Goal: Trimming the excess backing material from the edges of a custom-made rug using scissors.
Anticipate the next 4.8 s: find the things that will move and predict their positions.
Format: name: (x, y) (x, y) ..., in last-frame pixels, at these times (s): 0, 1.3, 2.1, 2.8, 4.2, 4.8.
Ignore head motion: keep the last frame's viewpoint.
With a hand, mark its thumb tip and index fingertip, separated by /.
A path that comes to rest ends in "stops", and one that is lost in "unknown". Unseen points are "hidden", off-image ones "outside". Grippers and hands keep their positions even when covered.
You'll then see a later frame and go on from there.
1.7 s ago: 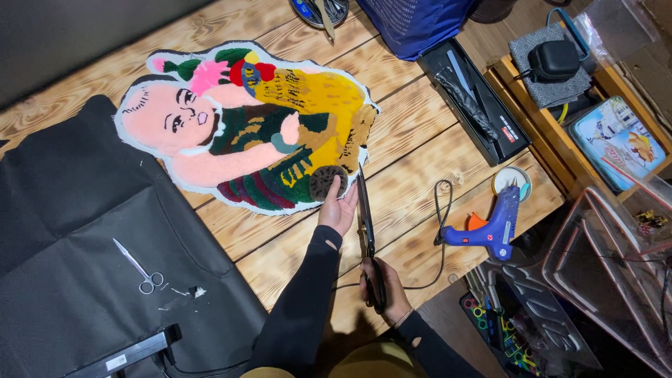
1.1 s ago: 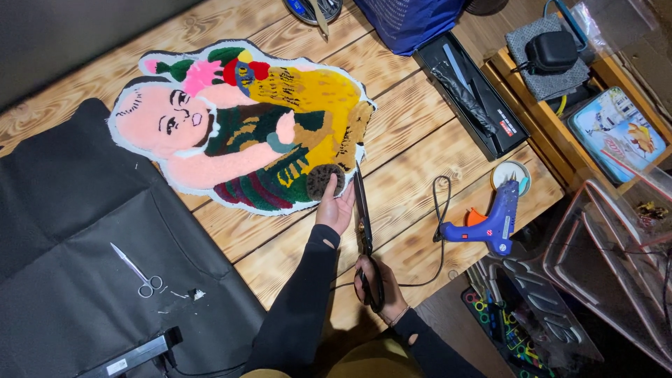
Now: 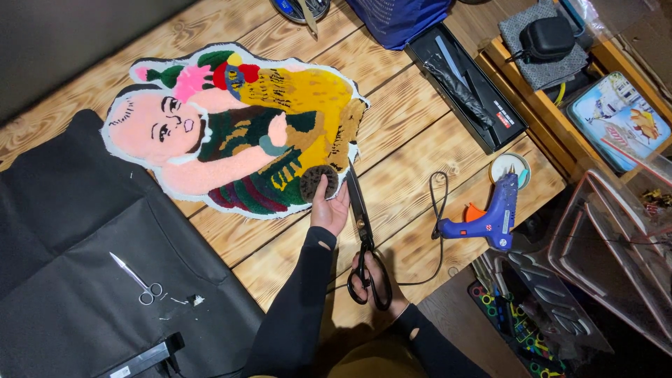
large black tailor's scissors: (363, 233) (358, 233) (350, 233) (348, 234) (344, 223) (346, 223)
left hand: (324, 177)/(334, 172) (321, 178)/(332, 171) (312, 181)/(321, 175) stops
right hand: (369, 250)/(355, 266) (361, 250)/(352, 265) (343, 252)/(336, 265) (348, 253)/(335, 269) (345, 242)/(328, 255) (349, 242)/(331, 255)

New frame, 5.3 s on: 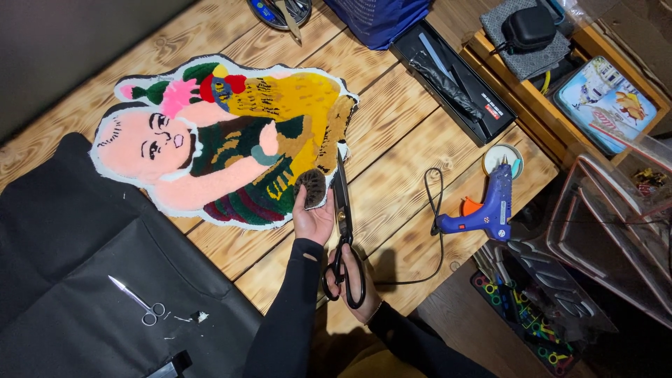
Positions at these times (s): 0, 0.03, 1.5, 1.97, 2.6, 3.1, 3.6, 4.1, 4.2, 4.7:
large black tailor's scissors: (343, 223) (343, 223) (339, 221) (338, 223) (338, 221) (338, 221) (339, 221) (360, 221) stops
left hand: (301, 186)/(311, 179) (301, 186)/(310, 179) (302, 187)/(310, 180) (302, 188)/(311, 181) (302, 187)/(311, 179) (302, 188)/(311, 179) (302, 188)/(311, 180) (291, 185)/(300, 176) (287, 184)/(296, 174) (278, 179)/(288, 166)
right hand: (349, 244)/(330, 260) (349, 244)/(331, 259) (337, 241)/(326, 257) (333, 246)/(325, 259) (332, 245)/(328, 258) (329, 243)/(328, 259) (330, 245)/(329, 260) (372, 256)/(376, 246) (381, 248)/(386, 237) (364, 204)/(369, 186)

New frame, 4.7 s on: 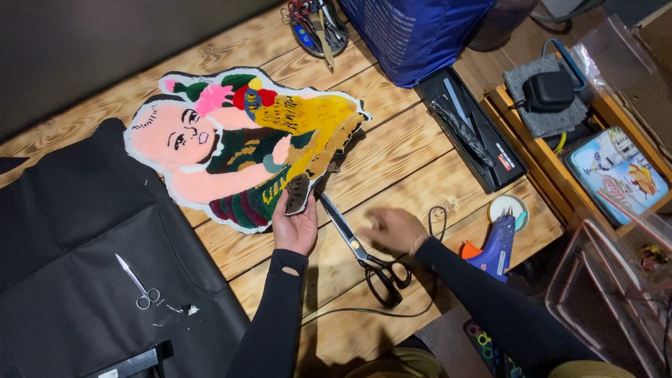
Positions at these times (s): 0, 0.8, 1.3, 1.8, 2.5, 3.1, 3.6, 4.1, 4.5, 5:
tufted baby-and-rooster rug: (248, 145) (265, 137) (271, 135) (264, 133) (257, 132) (249, 131) (252, 138) (250, 153) (227, 166) (217, 156)
small white backing scrap: (336, 165) (353, 166) (356, 175) (358, 182) (355, 165) (348, 158) (372, 172) (177, 263) (139, 310) (139, 310)
left hand: (283, 191)/(295, 181) (291, 193)/(300, 184) (305, 182)/(313, 173) (300, 184)/(308, 177) (286, 168)/(303, 161) (286, 167)/(301, 158) (301, 182)/(310, 175) (286, 219)/(300, 220) (257, 225)/(267, 222) (237, 178)/(186, 166)
right hand: (358, 231)/(368, 215) (347, 174)/(340, 177) (348, 182)/(343, 166) (359, 175)/(359, 162) (354, 151)/(348, 149) (342, 142)/(342, 141) (356, 172)/(356, 170) (181, 288)/(173, 258) (310, 214)/(295, 178) (286, 143)/(284, 145)

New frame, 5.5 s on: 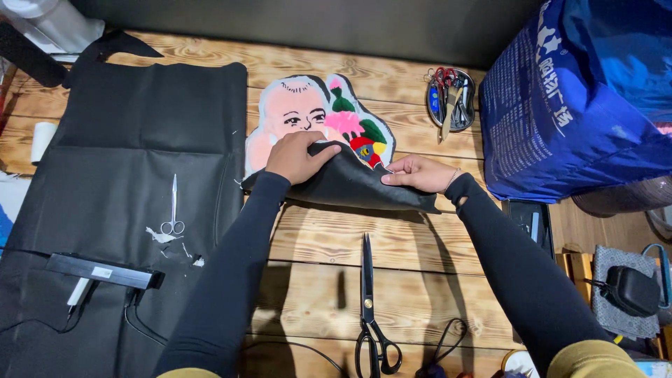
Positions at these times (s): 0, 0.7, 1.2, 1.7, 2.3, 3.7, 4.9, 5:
tufted baby-and-rooster rug: (331, 152) (330, 153) (332, 182) (332, 192) (334, 201) (333, 177) (339, 175) (340, 175)
large black tailor's scissors: (368, 307) (368, 307) (368, 307) (378, 324) (409, 348) (446, 297) (445, 291) (444, 289)
left hand: (338, 149)/(325, 147) (338, 185)/(333, 172) (322, 279)/(342, 256) (313, 280)/(333, 262) (372, 317)/(380, 326) (287, 260)/(290, 279) (337, 255)/(333, 241) (338, 255)/(331, 240)
right hand: (384, 180)/(377, 185) (390, 198)/(387, 196) (380, 314)/(390, 306) (367, 331)/(385, 331) (416, 372)/(405, 359) (453, 323)/(444, 304) (473, 311)/(459, 295) (472, 308)/(457, 292)

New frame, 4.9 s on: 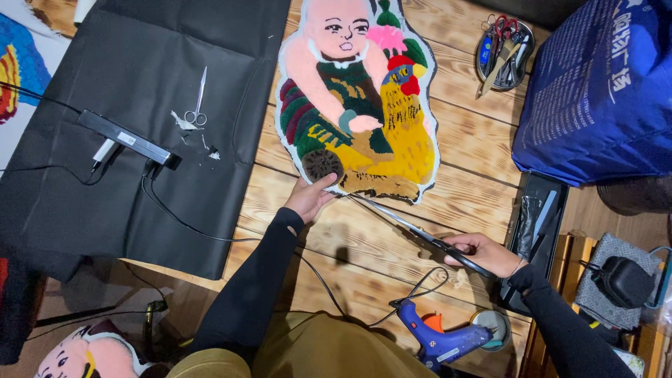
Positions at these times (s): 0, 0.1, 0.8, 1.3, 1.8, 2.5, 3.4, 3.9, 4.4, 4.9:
tufted baby-and-rooster rug: (355, 100) (355, 101) (355, 95) (354, 91) (353, 84) (351, 77) (351, 74) stops
large black tailor's scissors: (426, 238) (426, 237) (424, 225) (420, 218) (429, 211) (426, 194) (424, 194) (420, 193) (419, 194) (418, 184)
left hand: (332, 177)/(332, 165) (333, 177)/(330, 164) (342, 184)/(331, 158) (342, 173)/(324, 148) (340, 163)/(316, 140) (335, 152)/(308, 129) (336, 146)/(315, 121) (335, 148)/(310, 121) (330, 149)/(310, 121) (327, 147)/(306, 117)
right hand: (447, 261)/(439, 247) (446, 259)/(438, 244) (447, 246)/(438, 231) (444, 239)/(435, 225) (446, 230)/(435, 217) (442, 208)/(429, 202) (440, 211)/(427, 203) (436, 210)/(425, 200) (437, 209)/(427, 195) (441, 195)/(431, 182)

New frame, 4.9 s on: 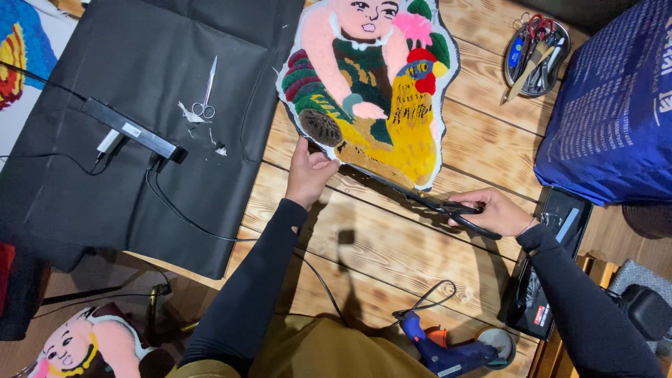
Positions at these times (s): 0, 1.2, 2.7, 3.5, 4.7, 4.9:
large black tailor's scissors: (433, 205) (425, 191) (427, 188) (425, 189) (427, 198) (425, 199)
left hand: (338, 162)/(318, 128) (332, 160)/(316, 129) (329, 160)/(321, 148) (327, 163)/(320, 150) (333, 166)/(322, 140) (333, 166)/(322, 139)
right hand: (457, 219)/(447, 203) (453, 208)/(446, 191) (453, 202)/(437, 193) (451, 203)/(436, 191) (449, 216)/(434, 208) (449, 216)/(434, 208)

